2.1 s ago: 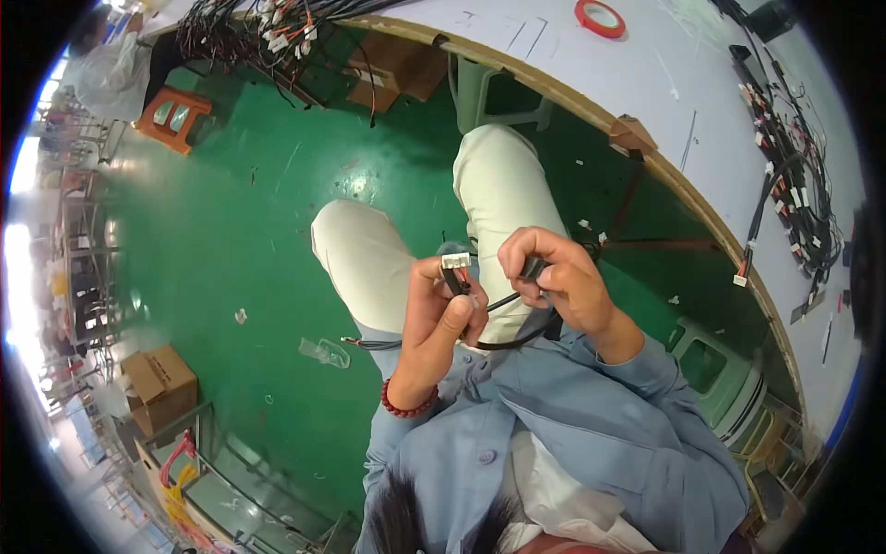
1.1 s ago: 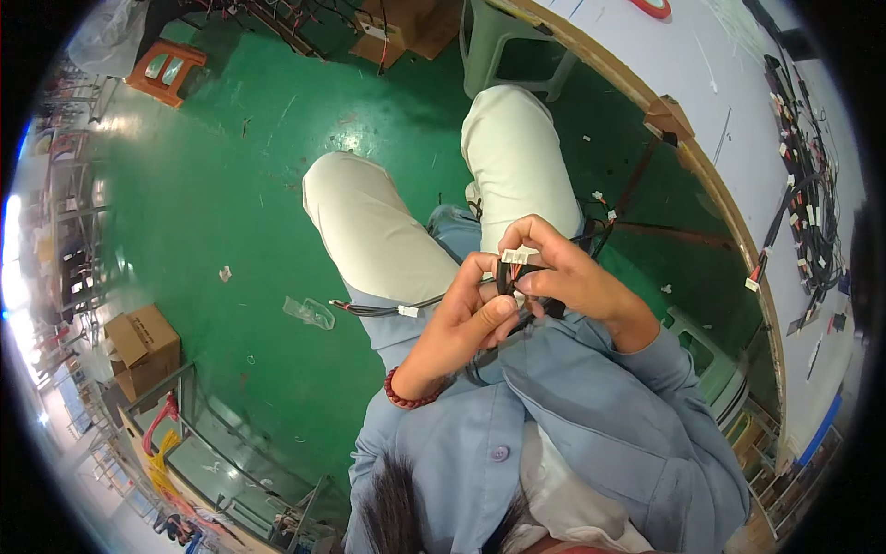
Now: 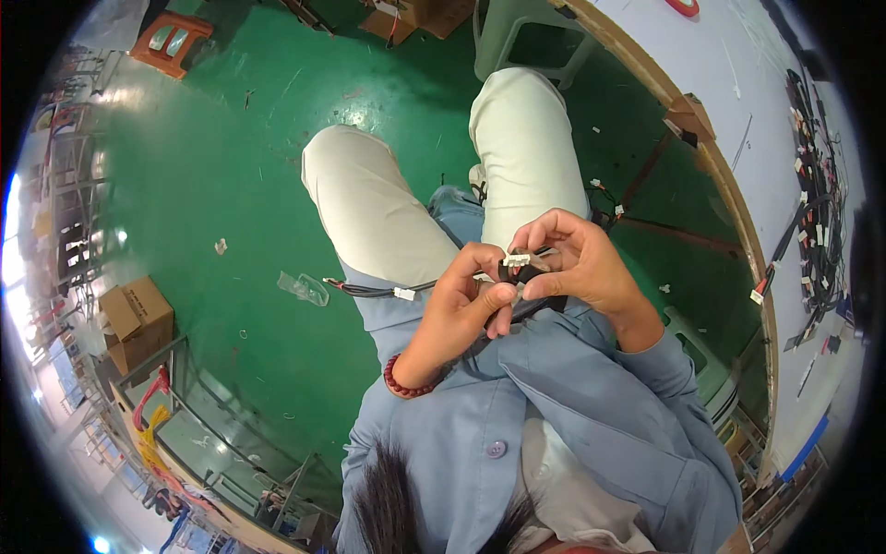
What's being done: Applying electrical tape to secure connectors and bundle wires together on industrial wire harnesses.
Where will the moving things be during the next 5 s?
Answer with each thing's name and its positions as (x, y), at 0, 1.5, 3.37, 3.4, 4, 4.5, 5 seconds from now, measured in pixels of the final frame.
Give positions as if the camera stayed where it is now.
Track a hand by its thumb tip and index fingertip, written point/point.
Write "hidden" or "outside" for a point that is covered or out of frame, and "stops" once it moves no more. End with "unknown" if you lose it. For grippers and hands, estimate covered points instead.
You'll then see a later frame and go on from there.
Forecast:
black wire harness with white connectors: (508, 274) (529, 286) (505, 272) (504, 273) (491, 269) (479, 267) (471, 268)
black electrical tape roll: (532, 274) (550, 286) (534, 293) (534, 293) (533, 280) (523, 270) (519, 293)
left hand: (509, 286)/(502, 264) (528, 301)/(530, 275) (499, 292)/(510, 280) (496, 291)/(509, 280) (488, 286)/(497, 266) (473, 279)/(476, 261) (463, 265)/(479, 267)
right hand: (532, 296)/(537, 247) (557, 321)/(531, 273) (539, 312)/(524, 262) (538, 312)/(524, 262) (529, 295)/(538, 288) (520, 285)/(508, 269) (518, 304)/(521, 305)

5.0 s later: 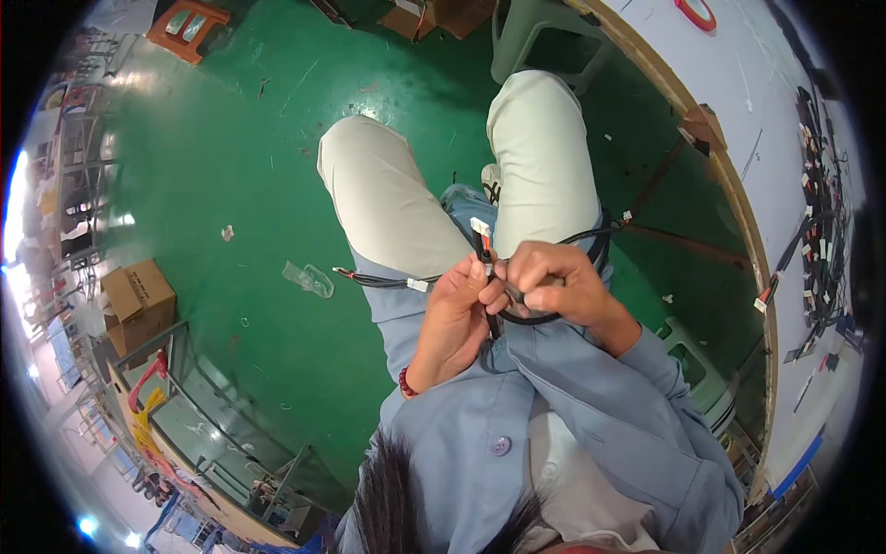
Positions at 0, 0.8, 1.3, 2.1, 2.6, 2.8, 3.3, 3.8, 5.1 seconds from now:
black wire harness with white connectors: (486, 260) (534, 263) (552, 259) (539, 243) (543, 247) (545, 251) (532, 259) (533, 266) (551, 278)
black electrical tape roll: (533, 287) (740, 124) (746, 111) stops
left hand: (478, 257)/(493, 261) (499, 253)/(515, 227) (527, 262)/(536, 230) (530, 254)/(539, 229) (534, 263)/(529, 232) (539, 271)/(531, 240) (525, 277)/(530, 246) (533, 283)/(526, 247) (541, 287)/(546, 266)
right hand: (530, 299)/(533, 300) (743, 111)/(742, 103) (678, 213)/(712, 183) (567, 260)/(564, 247) (574, 264)/(563, 263) (575, 270)/(566, 268) (574, 253)/(563, 241) (574, 247)/(555, 238) (577, 286)/(553, 276)

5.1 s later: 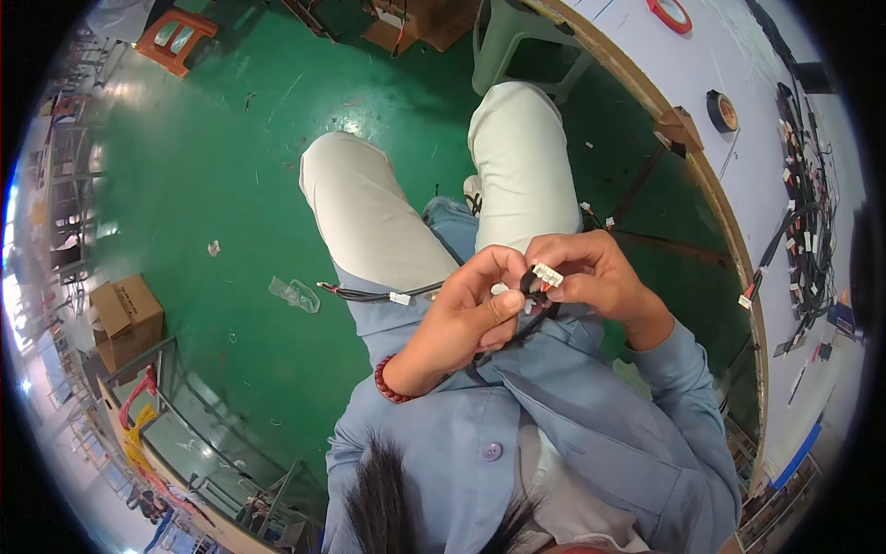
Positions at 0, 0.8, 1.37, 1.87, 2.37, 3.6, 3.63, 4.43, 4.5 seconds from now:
black wire harness with white connectors: (530, 287) (511, 260) (510, 258) (521, 258) (527, 267) (523, 270) (525, 271) (536, 279) (535, 281)
left hand: (520, 295)/(525, 274) (502, 265)/(510, 252) (506, 269)/(504, 248) (512, 269)/(511, 251) (525, 282)/(524, 262) (516, 273)/(531, 268) (518, 275)/(532, 270) (528, 291)/(533, 283) (529, 288)/(531, 276)
right hand: (557, 293)/(532, 284) (546, 274)/(535, 252) (535, 273)/(532, 272) (572, 270)/(563, 251) (542, 282)/(537, 257) (537, 284)/(534, 263) (538, 286)/(535, 265) (546, 309)/(547, 285) (543, 308)/(547, 282)

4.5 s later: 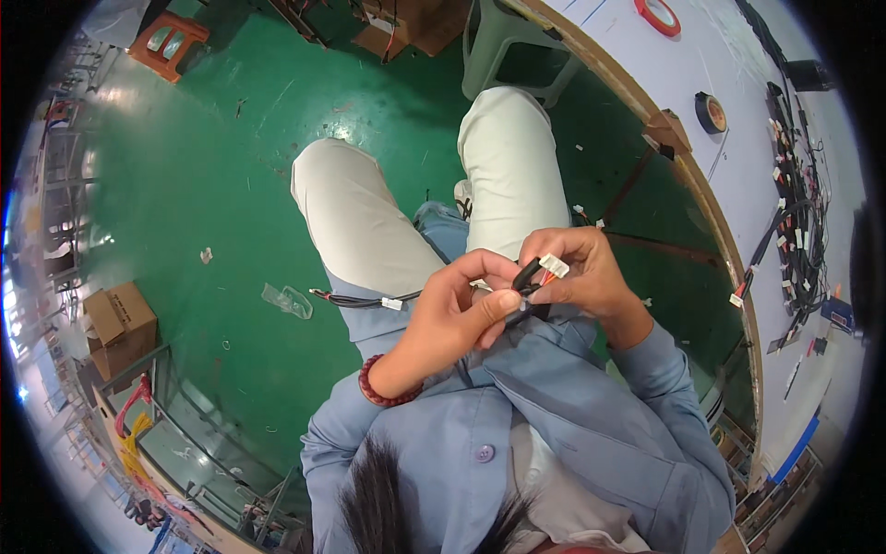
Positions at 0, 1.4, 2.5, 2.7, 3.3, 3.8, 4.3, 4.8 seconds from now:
black wire harness with white connectors: (525, 284) (504, 263) (508, 257) (510, 260) (508, 263) (531, 286) (528, 317) (475, 263)
left hand: (519, 292)/(521, 280) (488, 263)/(511, 251) (505, 276)/(498, 250) (498, 272)/(492, 237) (503, 282)/(498, 258) (504, 289)/(513, 277) (515, 312)/(535, 321) (453, 223)/(453, 192)
right hand: (533, 311)/(537, 285) (521, 271)/(515, 260) (532, 250)/(515, 254) (536, 251)/(519, 250) (533, 255)/(518, 255) (533, 296)/(545, 273) (541, 328)/(558, 303) (513, 229)/(477, 196)

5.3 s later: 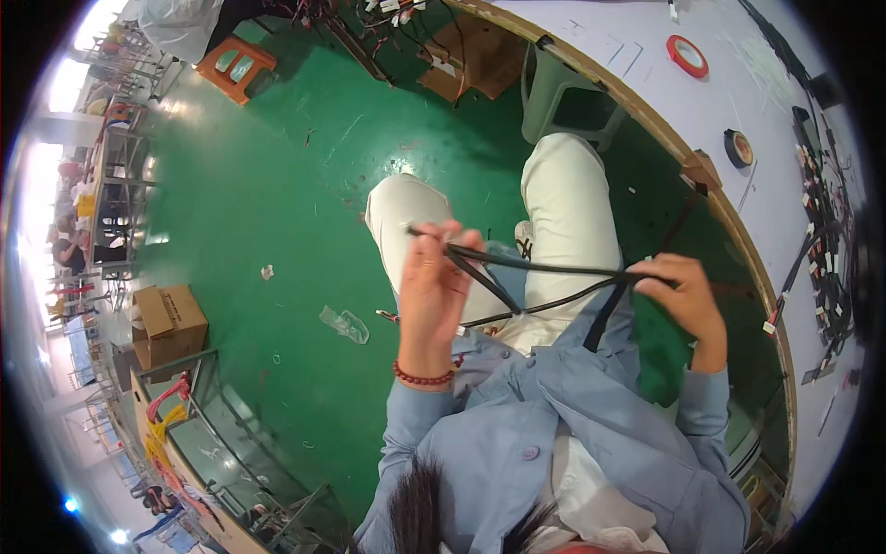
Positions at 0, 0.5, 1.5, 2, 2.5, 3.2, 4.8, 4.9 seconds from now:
black wire harness with white connectors: (554, 269) (559, 274) (579, 296) (549, 303) (466, 268) (488, 305) (495, 272) (494, 271)
left hand: (417, 241)/(433, 229) (307, 310)/(312, 294) (570, 271)/(586, 276) (544, 270)/(548, 234) (395, 325)/(389, 307) (448, 334)/(471, 335) (399, 383)/(395, 398) (397, 382)/(393, 397)
right hand: (642, 290)/(637, 273) (633, 276)/(628, 263) (612, 273)/(608, 252) (589, 273)/(586, 259) (609, 157)/(582, 152) (528, 207)/(531, 239) (584, 131)/(580, 155) (581, 133)/(577, 156)

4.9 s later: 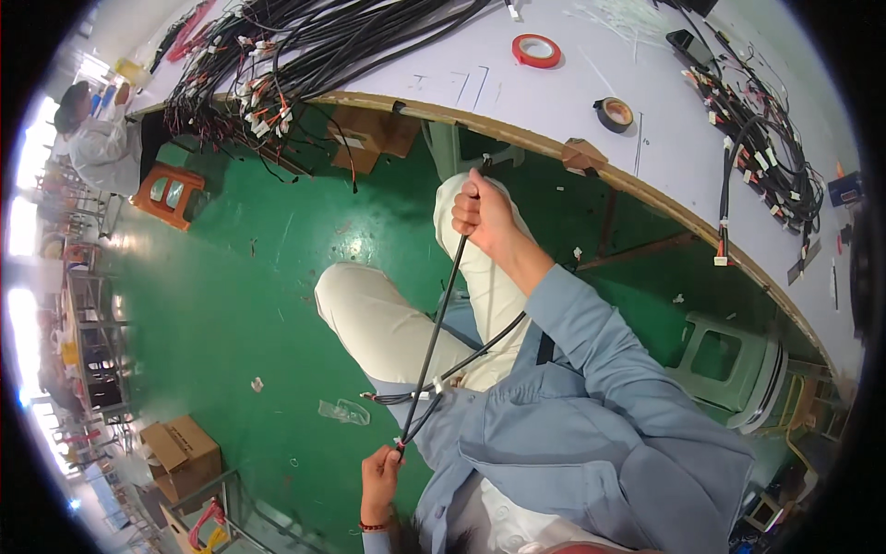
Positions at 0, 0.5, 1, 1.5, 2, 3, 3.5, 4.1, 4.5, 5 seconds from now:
black wire harness with white connectors: (439, 325) (439, 338) (448, 341) (484, 287) (502, 263) (475, 293) (484, 287) (502, 308) stops
black electrical tape roll: (615, 115) (615, 115) (615, 115) (615, 115) (615, 115) (615, 115) (633, 146) (512, 303) (504, 304) (518, 315)
left hand: (396, 450)/(399, 464) (392, 452)/(398, 458) (381, 451)/(378, 446) (480, 299)/(489, 296) (486, 296)/(494, 296) (468, 302)/(480, 317) (478, 297)/(489, 310) (495, 318)/(505, 333) (497, 321)/(509, 341) (499, 320)/(510, 332)
right hand: (473, 169)/(476, 193) (466, 214)/(481, 248) (474, 235)/(493, 274) (484, 245)/(443, 267) (486, 263)/(443, 282) (629, 92)/(630, 76) (623, 154)/(623, 138) (507, 285)/(488, 301) (531, 321)/(500, 297) (539, 330)/(510, 307)

